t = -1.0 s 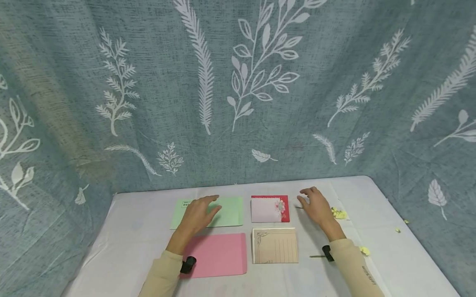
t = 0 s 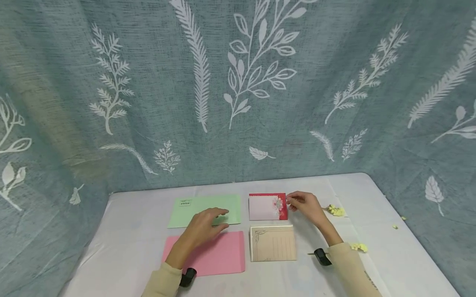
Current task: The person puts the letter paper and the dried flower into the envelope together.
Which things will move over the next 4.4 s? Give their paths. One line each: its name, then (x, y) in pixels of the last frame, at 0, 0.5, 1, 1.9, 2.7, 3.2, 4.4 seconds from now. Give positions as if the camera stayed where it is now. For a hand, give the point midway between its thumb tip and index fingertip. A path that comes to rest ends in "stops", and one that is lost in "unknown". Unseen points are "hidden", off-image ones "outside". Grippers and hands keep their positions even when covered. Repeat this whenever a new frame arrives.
left hand: (220, 216) (226, 228) (225, 236) (228, 246) (226, 247) (227, 245) (226, 242)
right hand: (277, 197) (261, 204) (247, 215) (236, 234) (231, 243) (229, 245) (237, 238)

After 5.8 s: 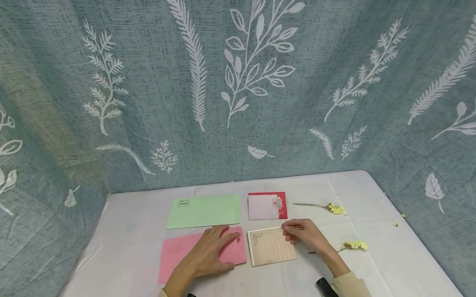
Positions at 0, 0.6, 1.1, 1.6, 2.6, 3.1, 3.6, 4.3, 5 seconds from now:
beige lined letter paper: (271, 247) (271, 247) (272, 245) (272, 244) (270, 240) (271, 235) (264, 237) (263, 237) (262, 241)
right hand: (272, 225) (279, 231) (279, 234) (280, 232) (279, 230) (279, 227) (273, 229) (272, 229) (269, 234)

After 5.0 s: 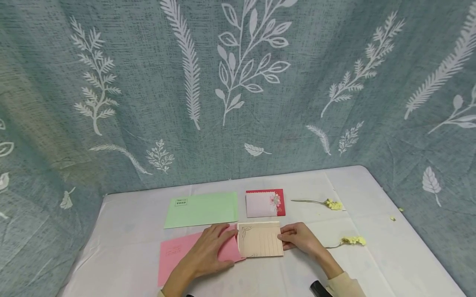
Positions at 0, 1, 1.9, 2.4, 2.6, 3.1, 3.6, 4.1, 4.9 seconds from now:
beige lined letter paper: (260, 239) (251, 242) (246, 245) (246, 245) (247, 245) (246, 247) hidden hidden hidden
right hand: (267, 231) (258, 233) (246, 236) (242, 238) (241, 239) (237, 240) (234, 242) stops

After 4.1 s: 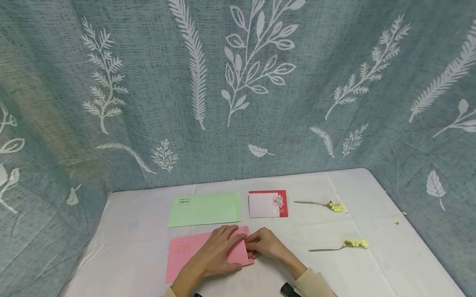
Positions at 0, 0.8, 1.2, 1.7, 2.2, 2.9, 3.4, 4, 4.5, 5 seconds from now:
right hand: (234, 243) (234, 244) (243, 239) (264, 226) (280, 221) (310, 215) (332, 215) (349, 227) (344, 232) (343, 240)

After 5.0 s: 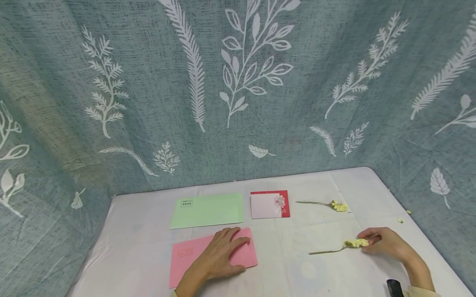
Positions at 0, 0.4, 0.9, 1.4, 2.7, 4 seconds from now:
yellow dried flower: (345, 247) (342, 245) (333, 236) (314, 230) (279, 234) (271, 237)
right hand: (346, 239) (342, 234) (332, 228) (313, 223) (281, 225) (273, 226)

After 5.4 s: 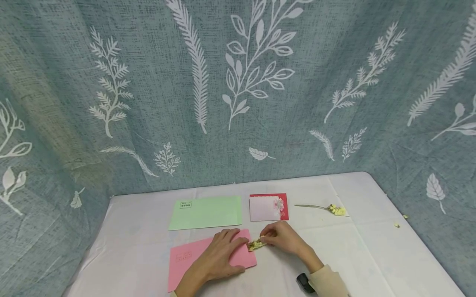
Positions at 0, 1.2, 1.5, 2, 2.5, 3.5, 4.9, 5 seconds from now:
left hand: (238, 251) (238, 250) (238, 250) (238, 249) (238, 249) (239, 252) (224, 212) (225, 212)
right hand: (251, 236) (240, 238) (237, 239) (236, 239) (236, 240) (242, 224) (230, 204) (230, 205)

